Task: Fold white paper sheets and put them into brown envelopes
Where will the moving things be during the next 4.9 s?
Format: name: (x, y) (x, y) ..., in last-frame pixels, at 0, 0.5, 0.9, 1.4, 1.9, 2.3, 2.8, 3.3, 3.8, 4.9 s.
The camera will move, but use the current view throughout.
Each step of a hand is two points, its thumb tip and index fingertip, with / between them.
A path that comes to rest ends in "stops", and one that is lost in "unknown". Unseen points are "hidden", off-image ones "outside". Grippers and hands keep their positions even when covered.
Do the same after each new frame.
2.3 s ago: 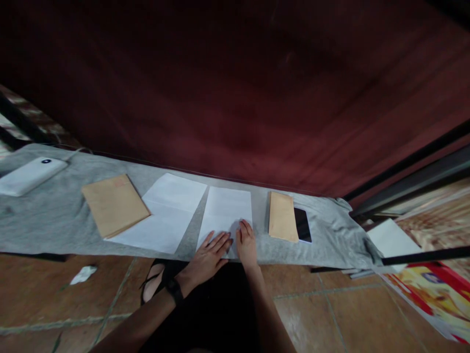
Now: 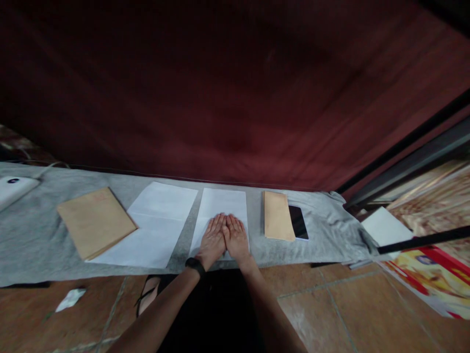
left hand: (225, 234)/(229, 219) (209, 228)/(204, 214) (222, 209)/(224, 197) (218, 200)/(216, 191) (209, 201)/(206, 192) (219, 228)/(223, 214) (203, 242)/(199, 227) (215, 270)/(219, 249) (203, 255)/(201, 238) (205, 268)/(220, 262)
right hand: (224, 228)/(225, 217) (236, 229)/(241, 217) (228, 208)/(227, 199) (227, 200)/(229, 192) (241, 200)/(246, 193) (223, 221)/(224, 210) (246, 233)/(250, 222) (227, 266)/(229, 247) (246, 255)/(248, 241) (250, 265)/(237, 250)

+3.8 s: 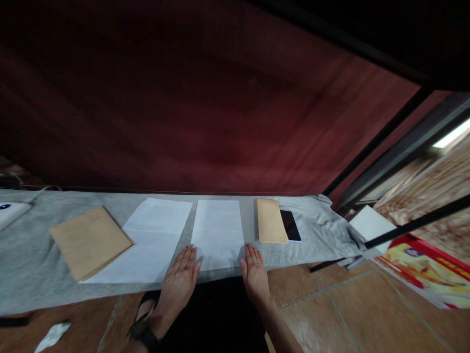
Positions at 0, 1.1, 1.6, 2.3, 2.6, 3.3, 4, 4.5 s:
white paper sheet: (217, 231) (216, 237) (220, 243) (221, 231) (220, 233) stops
left hand: (200, 265)/(197, 248) (202, 277)/(217, 270) (191, 271)/(197, 265) (201, 238)/(199, 244) (200, 238)/(198, 246) (199, 236)/(196, 239) (199, 237)/(195, 238) (233, 233)/(231, 222)
right hand: (242, 260)/(243, 247) (247, 270)/(233, 256) (245, 268)/(241, 267) (246, 235)/(243, 240) (246, 237)/(244, 240) (245, 236)/(245, 238) (224, 234)/(224, 224) (223, 239)/(223, 224)

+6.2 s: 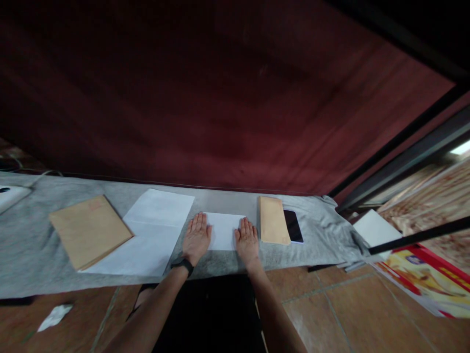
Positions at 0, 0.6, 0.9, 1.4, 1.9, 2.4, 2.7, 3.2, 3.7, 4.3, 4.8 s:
left hand: (209, 228)/(204, 216) (226, 238)/(224, 224) (210, 239)/(207, 224) (209, 240)/(207, 225) (208, 237)/(202, 224) (227, 228)/(223, 216) (214, 229)/(211, 216) (214, 230)/(213, 217) (214, 230)/(213, 217) (213, 229)/(210, 218) (225, 252)/(226, 232)
right hand: (237, 232)/(242, 220) (238, 232)/(243, 220) (238, 232)/(243, 220) (213, 244)/(217, 230) (234, 242)/(239, 229) (234, 242)/(239, 229) (234, 240)/(238, 227) (220, 227)/(223, 216) (236, 228)/(242, 218) (245, 239)/(249, 230) (242, 236)/(239, 239)

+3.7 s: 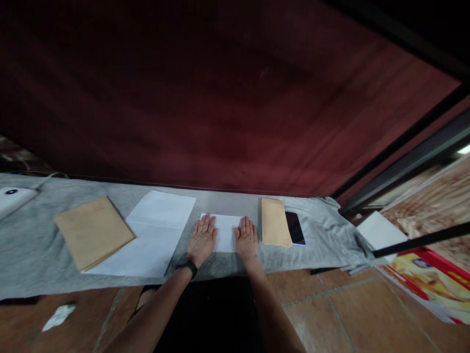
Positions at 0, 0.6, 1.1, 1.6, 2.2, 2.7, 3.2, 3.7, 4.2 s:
white paper sheet: (222, 233) (222, 233) (219, 235) (221, 217) (220, 231) stops
left hand: (216, 231)/(214, 219) (214, 231)/(212, 219) (226, 253)/(227, 234) (213, 227)/(221, 223) (220, 245)/(220, 243) (223, 255)/(226, 255) (221, 249)/(224, 234) (209, 247)/(204, 231) (208, 247)/(204, 232)
right hand: (237, 230)/(243, 219) (247, 241)/(250, 232) (244, 238)/(240, 241) (249, 231)/(243, 227) (237, 249)/(233, 239) (239, 249)/(234, 236) (227, 249)/(228, 235) (241, 248)/(244, 235) (216, 237)/(220, 224)

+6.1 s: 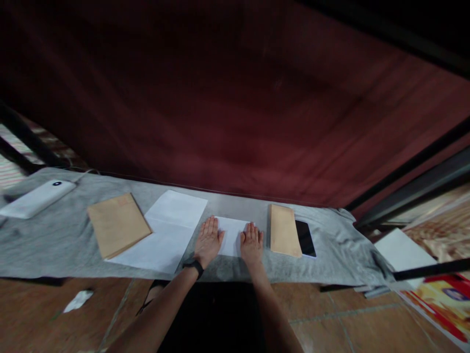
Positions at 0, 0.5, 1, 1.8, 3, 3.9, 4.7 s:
left hand: (222, 233)/(216, 220) (220, 234)/(216, 220) (221, 233)/(216, 220) (227, 245)/(229, 230) (226, 268)/(230, 250) (226, 266)/(228, 246) (227, 264)/(227, 244)
right hand: (243, 234)/(248, 225) (230, 232)/(234, 221) (245, 236)/(251, 226) (231, 260)/(235, 244) (242, 260)/(247, 244) (246, 250)/(253, 237) (239, 234)/(243, 223)

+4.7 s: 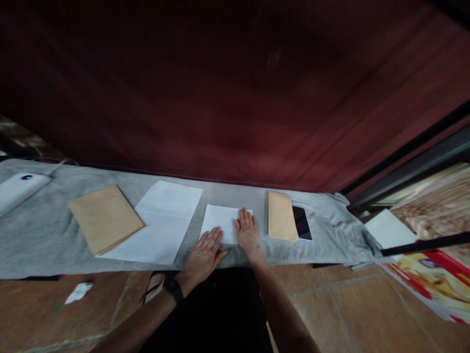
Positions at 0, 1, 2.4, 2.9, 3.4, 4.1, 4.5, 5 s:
white paper sheet: (227, 225) (227, 225) (236, 226) (228, 228) stops
left hand: (225, 253)/(224, 233) (216, 219)/(210, 207) (208, 236)/(208, 223) (214, 237)/(212, 225) (222, 241)/(222, 227) (222, 238)/(221, 222) (227, 222)/(227, 210) (216, 213)/(215, 204)
right hand: (236, 222)/(240, 211) (237, 222)/(243, 211) (252, 223)/(248, 226) (246, 241)/(244, 230) (227, 249)/(229, 233) (240, 241)/(241, 228) (235, 223)/(235, 213) (246, 215)/(247, 207)

